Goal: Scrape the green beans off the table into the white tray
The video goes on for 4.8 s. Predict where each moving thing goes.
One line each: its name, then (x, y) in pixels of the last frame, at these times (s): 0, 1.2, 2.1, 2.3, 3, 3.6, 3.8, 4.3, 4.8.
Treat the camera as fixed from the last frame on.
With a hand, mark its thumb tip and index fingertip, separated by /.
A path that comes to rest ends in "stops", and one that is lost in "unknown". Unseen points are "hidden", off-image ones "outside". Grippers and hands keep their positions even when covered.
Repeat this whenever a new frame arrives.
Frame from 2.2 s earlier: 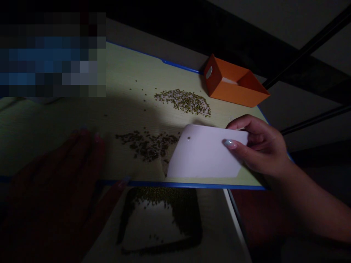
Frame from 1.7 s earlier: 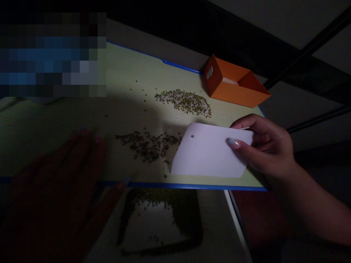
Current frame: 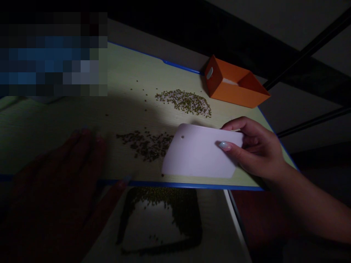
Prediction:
white plastic scraper: (200, 151) (210, 138) (216, 148) (216, 152) (215, 148) (211, 138) (208, 143) (207, 140) (201, 150)
right hand: (216, 147)/(223, 138) (224, 131)/(230, 126) (230, 138)/(236, 132) (229, 141)/(233, 136) (231, 138)/(235, 134) (228, 136)/(234, 128) (225, 141)/(230, 131) (224, 143)/(233, 131) (219, 153)/(224, 144)

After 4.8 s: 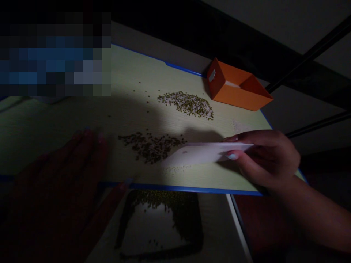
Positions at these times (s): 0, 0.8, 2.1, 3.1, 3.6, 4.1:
white plastic scraper: (204, 153) (205, 155) (165, 252) (230, 159) (267, 152) (220, 127)
left hand: (121, 188)/(109, 140) (116, 188)/(109, 142) (117, 178)/(108, 140) unknown
right hand: (222, 156)/(228, 147) (225, 157)/(226, 152) outside (241, 192)/(232, 169) (287, 180)/(311, 163) (244, 135)/(240, 129)

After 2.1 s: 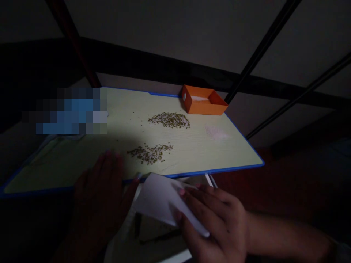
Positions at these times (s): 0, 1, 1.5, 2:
white plastic scraper: (167, 202) (199, 150) (218, 142) (189, 133)
right hand: (186, 224)/(175, 219) (209, 169)/(201, 156) (234, 156)/(231, 142) (202, 135)/(198, 132)

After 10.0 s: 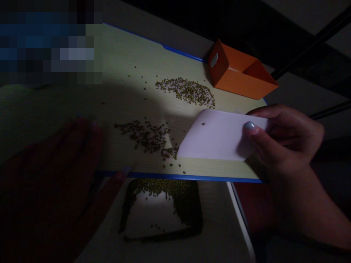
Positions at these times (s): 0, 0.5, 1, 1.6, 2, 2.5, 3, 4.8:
white plastic scraper: (220, 135) (218, 137) (216, 139) (209, 142) (211, 139) (205, 141) (201, 140) (194, 147)
left hand: (123, 176)/(107, 125) (118, 180)/(104, 129) (123, 179)/(105, 125) (120, 176)/(104, 125) (116, 176)/(105, 126) stops
right hand: (238, 131)/(243, 122) (236, 134)/(240, 124) (234, 135)/(237, 127) (227, 142)/(229, 130) (228, 139)/(233, 125) (224, 145)/(229, 127) (221, 144)/(225, 121) (216, 140)/(209, 131)

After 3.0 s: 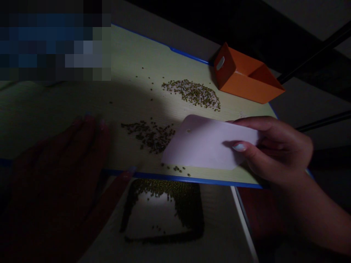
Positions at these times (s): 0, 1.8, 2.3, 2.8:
white plastic scraper: (207, 142) (200, 149) (200, 148) (219, 124)
right hand: (227, 147)/(234, 124) (223, 143)/(216, 134) (221, 143)/(216, 135) (246, 124)/(245, 113)

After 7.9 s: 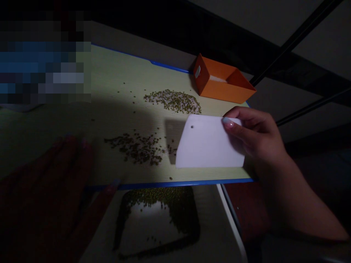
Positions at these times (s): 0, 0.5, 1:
white plastic scraper: (210, 141) (196, 149) (207, 136)
right hand: (217, 127)/(225, 130) (207, 136)/(215, 140) (220, 124)/(226, 130)

